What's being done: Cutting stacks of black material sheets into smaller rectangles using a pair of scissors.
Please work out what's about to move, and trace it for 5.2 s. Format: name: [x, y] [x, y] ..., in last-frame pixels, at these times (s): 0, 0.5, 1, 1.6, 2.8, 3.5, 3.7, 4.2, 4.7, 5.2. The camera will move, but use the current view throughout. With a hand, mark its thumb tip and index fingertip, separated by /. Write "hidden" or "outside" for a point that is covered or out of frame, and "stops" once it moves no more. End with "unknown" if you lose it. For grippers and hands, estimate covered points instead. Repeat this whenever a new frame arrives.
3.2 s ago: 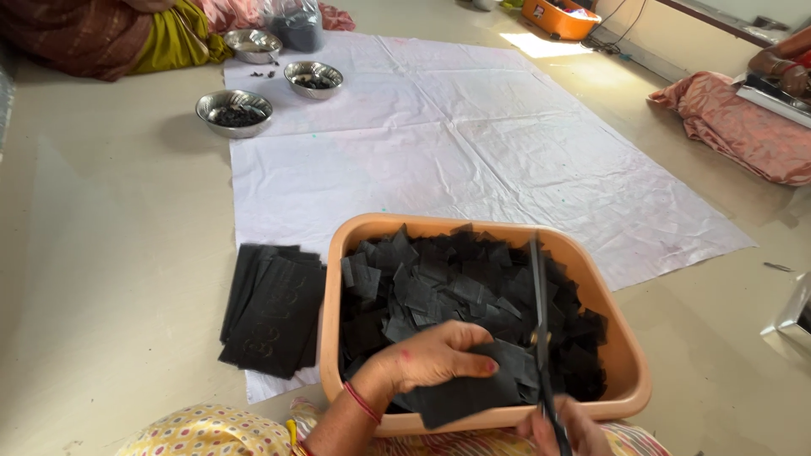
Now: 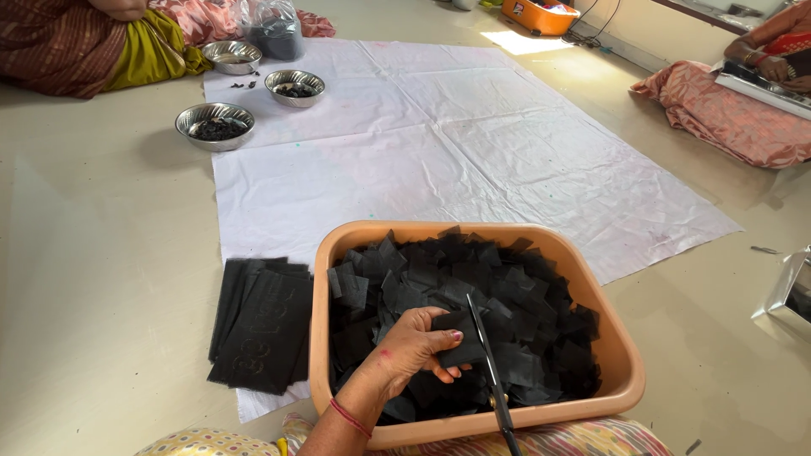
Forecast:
small stack of black material: [457, 338] [422, 328] [411, 331] [427, 333] [450, 320] [453, 320] [455, 322] [454, 326] [455, 329] [458, 341]
left hand: [461, 331]/[466, 325] [420, 323]/[415, 317] [419, 324]/[409, 320] [439, 322]/[429, 323] [453, 321]/[456, 316] [445, 318]/[448, 320] [448, 321]/[452, 323] [453, 325]/[452, 328] [455, 330]/[456, 338] [461, 338]/[460, 352]

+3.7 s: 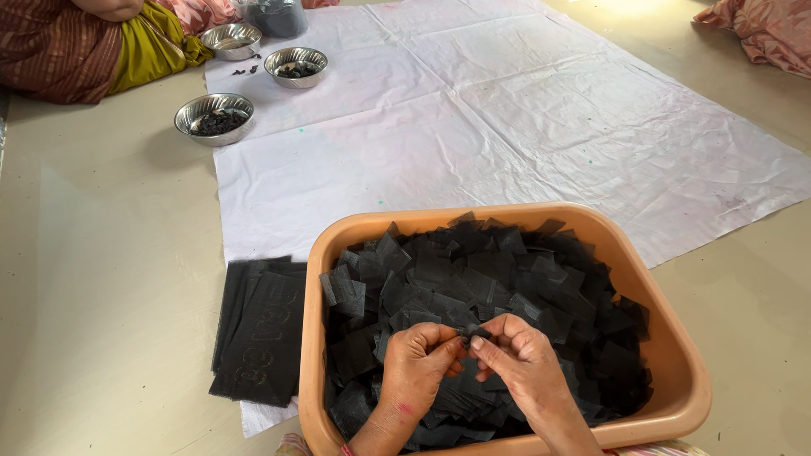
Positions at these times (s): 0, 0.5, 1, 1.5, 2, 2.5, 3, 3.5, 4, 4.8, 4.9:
small stack of black material: [471, 334] [470, 340] [470, 345] [470, 365] [468, 347] [459, 346] [460, 345] [458, 345] [458, 346] [425, 331] [425, 331]
left hand: [460, 339]/[465, 339] [466, 343]/[465, 346] [468, 352]/[469, 360] [472, 366]/[471, 382] [451, 339]/[461, 348] [449, 334]/[461, 340] [453, 341]/[455, 328] [453, 335]/[452, 330] [453, 336]/[453, 329] [272, 253]/[275, 256] [262, 264]/[258, 266]
right hand: [475, 341]/[474, 339] [475, 342]/[476, 340] [476, 350]/[474, 340] [474, 367]/[469, 360] [491, 343]/[489, 342] [472, 351]/[469, 348] [466, 355]/[473, 334] [460, 354]/[464, 337] [471, 338]/[464, 339] [502, 322]/[500, 310] [500, 322]/[497, 312]

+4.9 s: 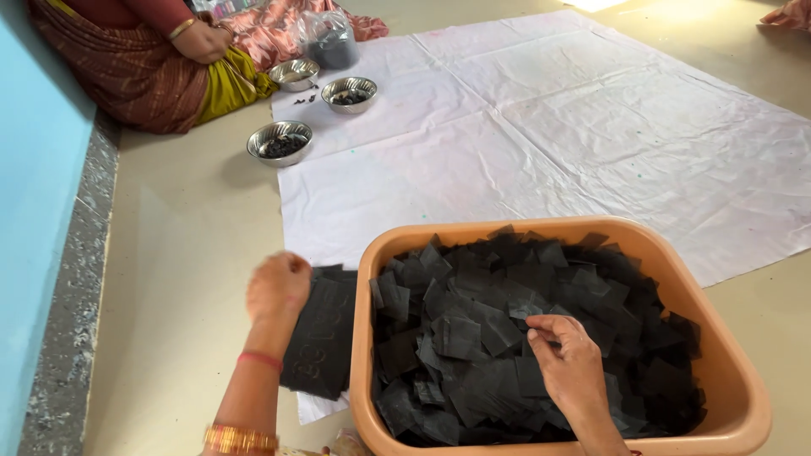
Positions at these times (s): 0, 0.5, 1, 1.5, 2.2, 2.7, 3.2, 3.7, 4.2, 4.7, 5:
bunch of long black sheets with gold print: [321, 337] [321, 337] [336, 334] [499, 348] [462, 334] [442, 312] [408, 328] [405, 332] [405, 331] [429, 332] [446, 343]
left hand: [310, 270]/[306, 272] [312, 326]/[296, 310] [298, 310]/[300, 306] [374, 295]/[363, 278] [436, 308]/[449, 308] [414, 295]/[431, 292] [365, 296]/[431, 282] [382, 288]/[433, 285] [389, 289]/[432, 285] [413, 291]/[454, 294] [446, 308]/[459, 322]
right hand: [530, 331]/[528, 321] [518, 337]/[517, 332] [514, 338]/[514, 334] [498, 340]/[481, 333] [490, 352]/[479, 336] [495, 349]/[492, 336] [491, 388]/[442, 343] [488, 394]/[435, 348] [481, 404]/[430, 349] [471, 368]/[475, 373] [474, 368]/[485, 374]

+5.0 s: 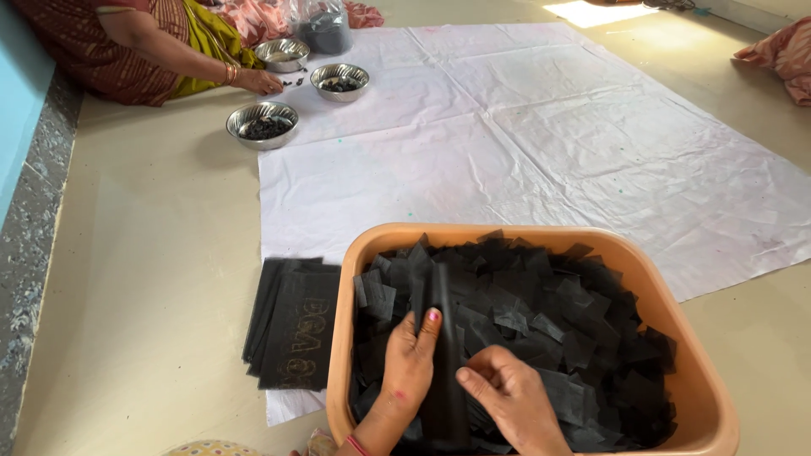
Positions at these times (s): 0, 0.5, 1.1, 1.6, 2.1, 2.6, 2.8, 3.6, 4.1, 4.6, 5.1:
bunch of long black sheets with gold print: [442, 352] [466, 363] [489, 371] [450, 363] [397, 344] [428, 349] [434, 343] [469, 323] [486, 344] [486, 361] [477, 362]
left hand: [433, 312]/[445, 326] [473, 339]/[475, 359] [499, 364]/[502, 391] [450, 318]/[442, 344] [380, 288]/[390, 304] [419, 299]/[424, 315] [420, 297]/[429, 310] [408, 295]/[413, 296] [432, 333]/[436, 308] [436, 400]/[474, 385] [465, 388]/[475, 355]
right hand: [458, 373]/[468, 379] [490, 349]/[489, 353] [525, 331]/[522, 332] [460, 366]/[468, 377] [427, 412]/[444, 419] [454, 380]/[457, 392] [471, 364]/[474, 378] [522, 337]/[525, 337] [553, 332]/[552, 334] [545, 335]/[542, 334] [494, 350]/[499, 359]

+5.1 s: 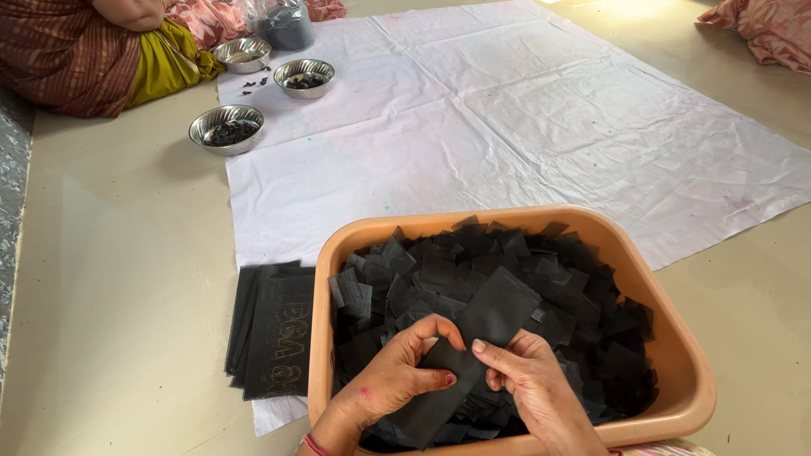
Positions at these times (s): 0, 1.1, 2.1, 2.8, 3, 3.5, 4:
bunch of long black sheets with gold print: [464, 357] [463, 357] [458, 349] [452, 378] [451, 382] [455, 353] [432, 336]
left hand: [452, 385]/[460, 350] [454, 360]/[448, 330] [445, 332]/[449, 339] [439, 337]/[443, 330] [438, 342]/[442, 335] [444, 330]/[445, 335] [426, 321]/[434, 326]
right hand: [480, 343]/[486, 352] [475, 346]/[475, 345] [474, 343]/[466, 336] [481, 353]/[468, 337] [478, 351]/[463, 341] [472, 341]/[462, 340] [766, 427]/[767, 407]

